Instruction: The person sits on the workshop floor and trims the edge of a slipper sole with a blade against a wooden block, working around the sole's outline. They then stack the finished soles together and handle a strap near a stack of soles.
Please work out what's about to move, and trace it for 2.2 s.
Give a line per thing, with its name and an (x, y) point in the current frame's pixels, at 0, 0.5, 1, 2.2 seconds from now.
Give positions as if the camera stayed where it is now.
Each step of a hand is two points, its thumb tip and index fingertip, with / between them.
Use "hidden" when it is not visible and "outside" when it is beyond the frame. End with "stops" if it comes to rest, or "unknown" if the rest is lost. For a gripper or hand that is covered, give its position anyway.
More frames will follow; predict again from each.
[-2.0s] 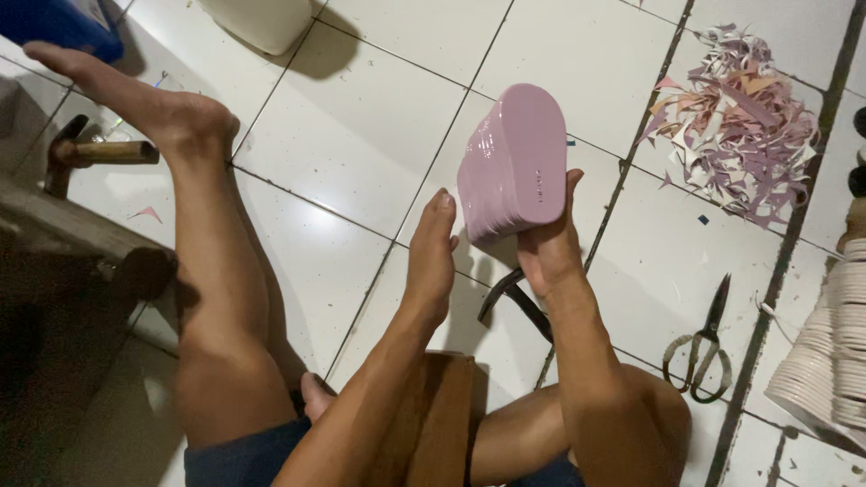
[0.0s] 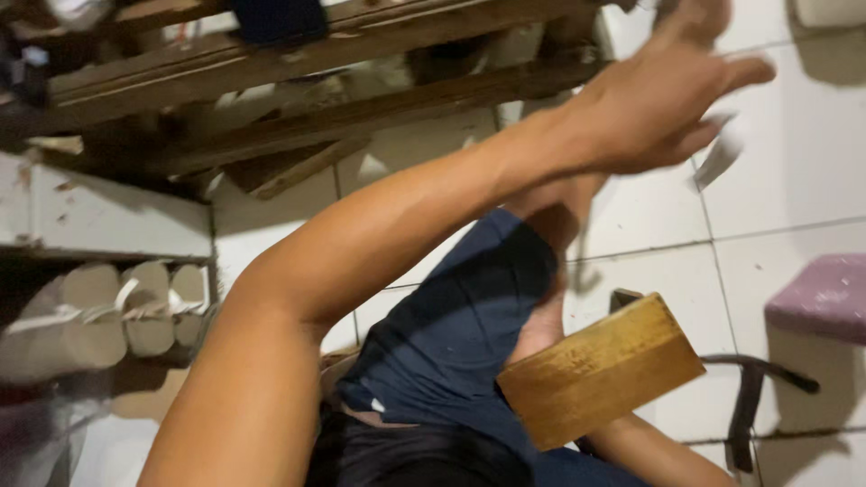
beige cloth strap: hidden (316, 362) (359, 294) (722, 271)
thin white and pink trim strip: (716, 157) (409, 239) (409, 239) hidden
left hand: (717, 120)/(753, 86) (247, 297)/(251, 291) (374, 275)/(372, 275) (772, 244)/(766, 232)

